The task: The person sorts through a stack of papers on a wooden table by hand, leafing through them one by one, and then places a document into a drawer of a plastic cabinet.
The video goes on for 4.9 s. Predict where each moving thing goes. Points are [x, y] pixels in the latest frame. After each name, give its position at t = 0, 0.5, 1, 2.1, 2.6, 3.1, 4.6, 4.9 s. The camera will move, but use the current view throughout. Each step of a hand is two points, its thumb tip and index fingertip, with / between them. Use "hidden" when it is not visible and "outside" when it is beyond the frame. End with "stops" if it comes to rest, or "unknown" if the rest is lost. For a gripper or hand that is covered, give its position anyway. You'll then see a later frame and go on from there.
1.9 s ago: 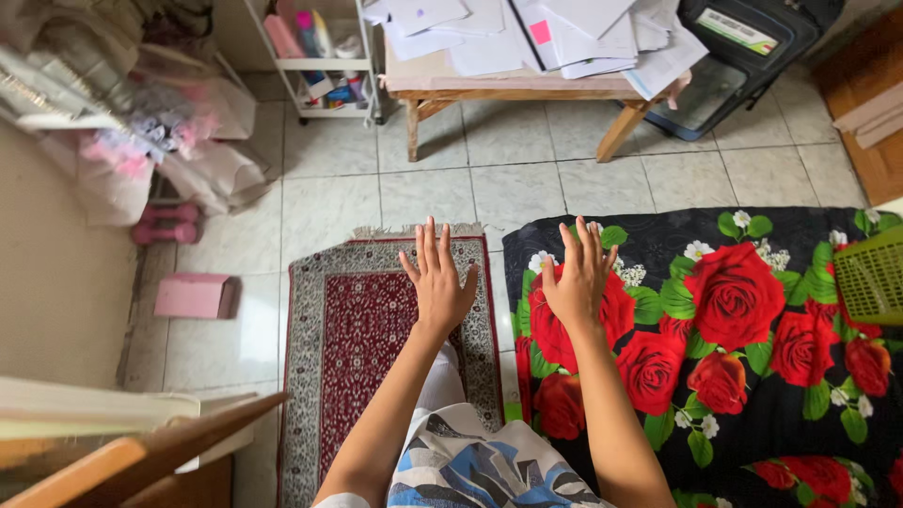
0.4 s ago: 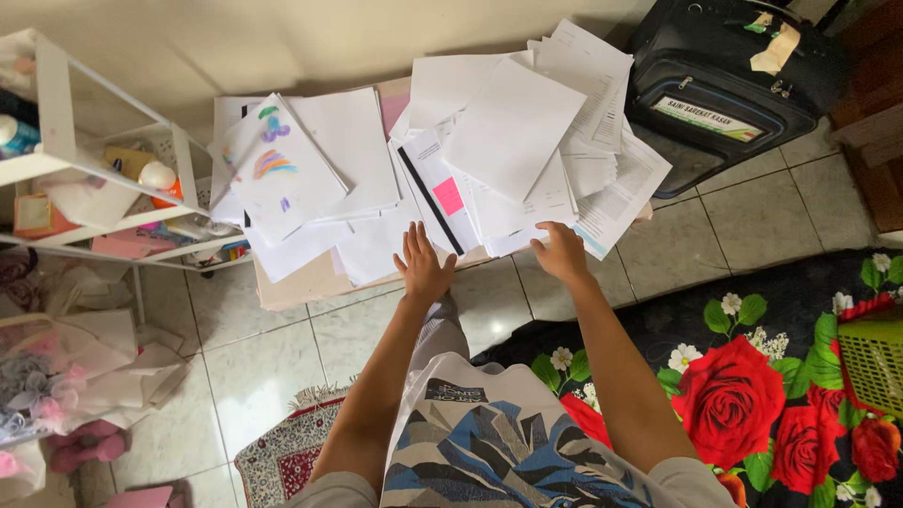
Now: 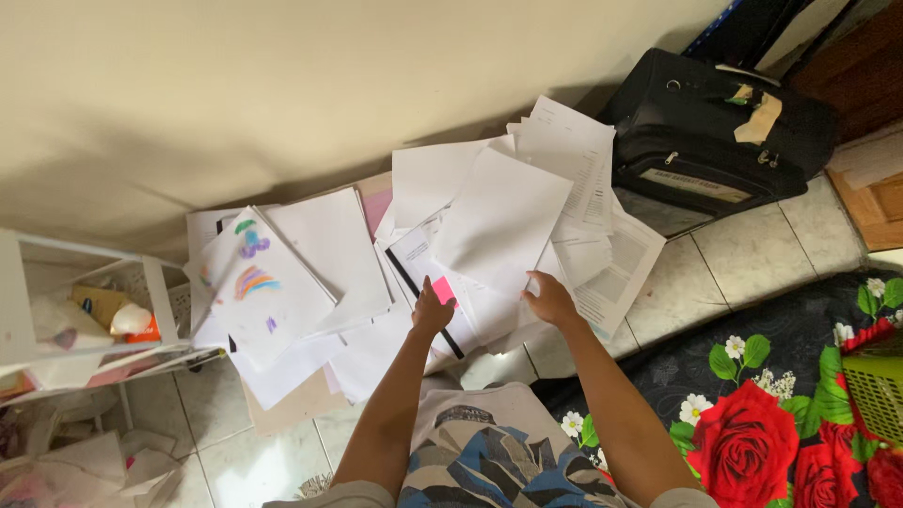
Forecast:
printed letter with round logo: [502, 222] [489, 224] [481, 232] [423, 272] [365, 294] [367, 287] [353, 288] [353, 288]
white sheet with printed table: hidden hidden hidden [485, 206] [475, 226] [490, 224] [465, 229] [452, 232]
left hand: [456, 303]/[425, 279] [449, 273]/[418, 263] [433, 263]/[405, 260] [411, 295]/[379, 287] [351, 309]/[336, 309] [343, 319]/[313, 317] [461, 302]/[465, 296] [433, 292]/[421, 275]
right hand: [523, 297]/[530, 275] [507, 283]/[508, 255] [504, 284]/[499, 263] [440, 219]/[430, 213] [515, 224]/[544, 217] [524, 244]/[531, 248] [490, 282]/[497, 248] [476, 265]/[476, 264]

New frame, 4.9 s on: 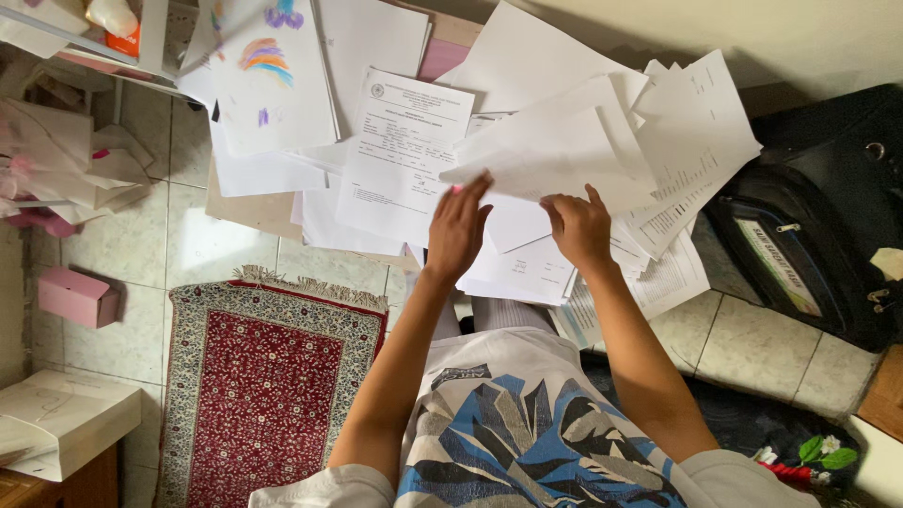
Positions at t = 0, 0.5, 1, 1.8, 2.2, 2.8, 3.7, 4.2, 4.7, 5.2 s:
white sheet with printed table: [543, 152] [480, 127] [420, 130] [424, 91] stops
white printed form sheet: hidden [601, 123] [601, 123] [601, 123] [601, 123] [598, 113] [622, 117] [618, 101] [507, 129] [356, 114]
left hand: [484, 209]/[482, 184] [435, 183]/[425, 172] [383, 177]/[371, 174] [384, 198]/[354, 167] [509, 224]/[534, 209] [521, 215]/[537, 210] [566, 176]/[566, 176] [517, 75]/[507, 37] [435, 131]/[442, 136] [319, 117]/[360, 122]
right hand: [546, 204]/[546, 203] [538, 122]/[533, 133] [479, 155]/[491, 148] [490, 168]/[501, 150] [583, 196]/[597, 196] [613, 213]/[614, 211] [592, 200]/[609, 180] [655, 112]/[659, 120] [546, 149]/[553, 155] [424, 149]/[417, 128]

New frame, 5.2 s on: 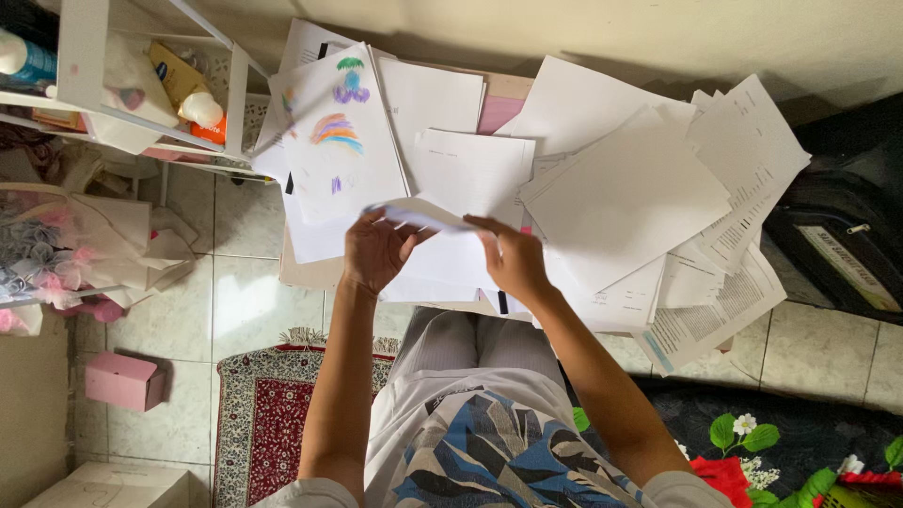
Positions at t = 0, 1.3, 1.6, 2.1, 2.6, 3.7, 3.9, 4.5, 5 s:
white printed form sheet: [423, 216] [472, 202] [472, 202] [472, 202] [472, 202] hidden hidden hidden hidden
white printed form sheet: [628, 198] [628, 198] [621, 202] [622, 241] [548, 238] [468, 220] [467, 238] [465, 209] [465, 209]
left hand: [379, 210]/[414, 210] [558, 257]/[586, 244] [534, 251]/[558, 248] [566, 260]/[563, 248] [466, 281]/[463, 260] [408, 239]/[403, 231] [419, 247]/[403, 233] [558, 245]/[572, 236] [551, 237]/[572, 234]
right hand: [479, 235]/[471, 216] [614, 267]/[618, 257] [630, 268]/[631, 259] [670, 267]/[666, 250] [605, 234]/[597, 219] [528, 213]/[525, 214] [527, 237]/[535, 228] [625, 284]/[623, 281] [645, 290]/[642, 285]

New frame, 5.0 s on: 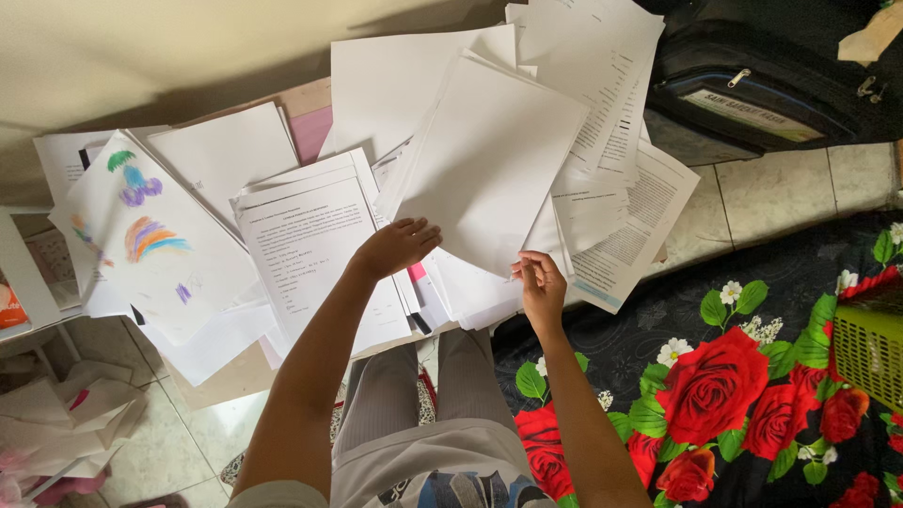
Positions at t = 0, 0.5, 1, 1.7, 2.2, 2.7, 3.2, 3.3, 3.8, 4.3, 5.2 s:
white printed form sheet: [491, 167] [464, 212] [333, 286] [312, 266] [312, 266] [312, 266] [312, 266] [312, 266] [312, 266] [312, 266] hidden
stack of signed printed forms: hidden [490, 147] [490, 147] [490, 147] [487, 162] [487, 164] [498, 171] [497, 176] [492, 188] [459, 201] [302, 264]
left hand: [419, 247]/[437, 235] [398, 272]/[414, 263] [230, 286]/[178, 263] [384, 273]/[386, 232] [403, 233]/[417, 212] [406, 245]/[414, 231] [415, 215]/[397, 207] [422, 222]/[413, 214] [412, 253]/[411, 222] [396, 267]/[414, 241] [323, 290]/[330, 286]
right hand: [524, 261]/[521, 257] [519, 257]/[553, 221] [398, 252]/[400, 256] [474, 254]/[475, 243] [514, 256]/[515, 246] [532, 244]/[544, 244] [525, 261]/[529, 252] [524, 262]/[528, 254] [511, 255]/[540, 239] [497, 123]/[518, 84] [356, 194]/[398, 132]

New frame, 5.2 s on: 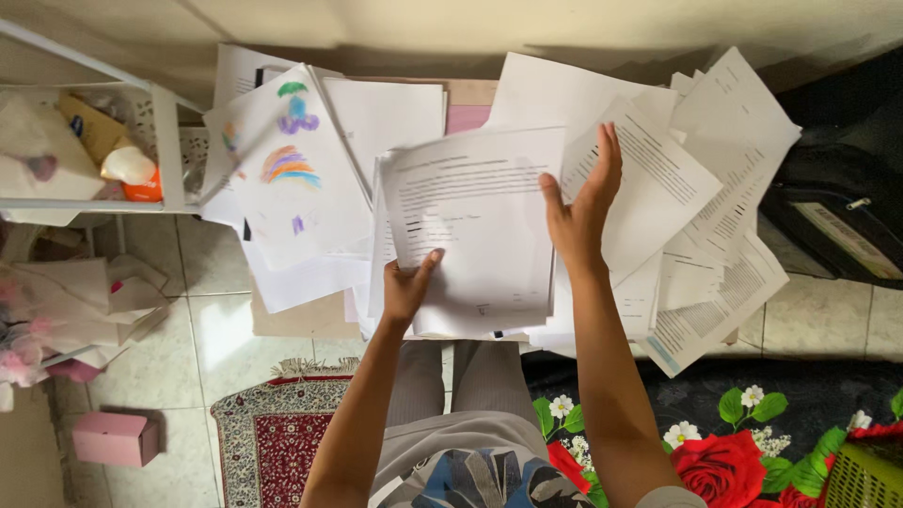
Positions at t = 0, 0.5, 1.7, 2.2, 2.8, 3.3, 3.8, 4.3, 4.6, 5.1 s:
stack of signed printed forms: [473, 226] [428, 257] [430, 217] [428, 231] [426, 207] [391, 210] [377, 328] outside outside outside
left hand: [437, 256]/[438, 256] [403, 267]/[389, 264] [392, 265]/[379, 263] [392, 236]/[368, 240] [388, 235]/[348, 212] [339, 252]/[339, 246] [380, 397]/[369, 384] outside outside outside
right hand: [544, 181]/[601, 139] [482, 258]/[476, 262] [481, 261]/[492, 242] [476, 230]/[483, 225] [459, 218]/[471, 194] [454, 207]/[460, 200] [426, 303]/[424, 295] [376, 470]/[352, 460] outside outside

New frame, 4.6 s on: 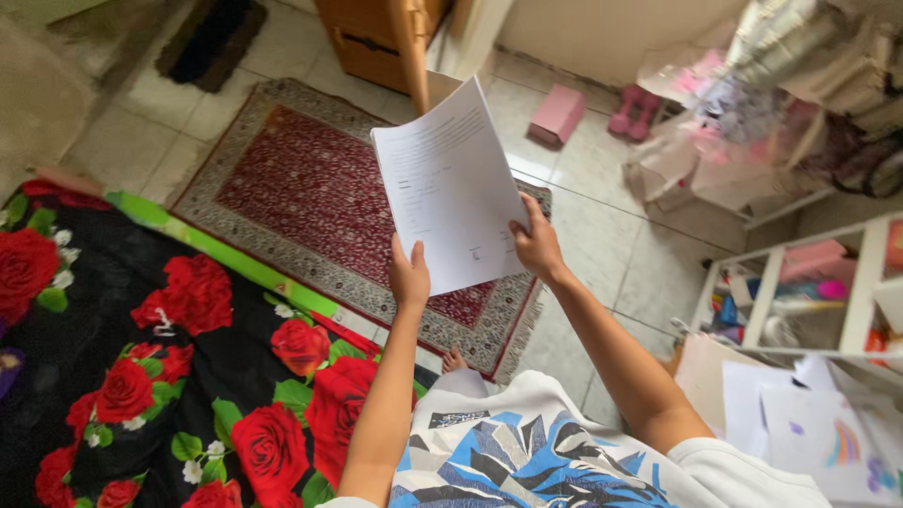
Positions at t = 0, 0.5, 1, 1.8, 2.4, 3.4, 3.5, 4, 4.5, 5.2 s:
stack of signed printed forms: [449, 190] [335, 122] outside outside outside outside outside outside outside hidden
left hand: [419, 244]/[398, 234] [336, 220]/[323, 200] [288, 116]/[279, 100] [268, 7]/outside outside outside outside [306, 73]/[315, 81] [318, 230]/[349, 205] [420, 347]/[459, 324]
right hand: [515, 227]/[520, 195] [426, 167]/[431, 139] [363, 79]/[370, 58] [360, 20]/[368, 11] [341, 4]/[344, 5] outside outside [328, 63]/[330, 80] [323, 290]/[319, 295] [409, 439]/[411, 443]

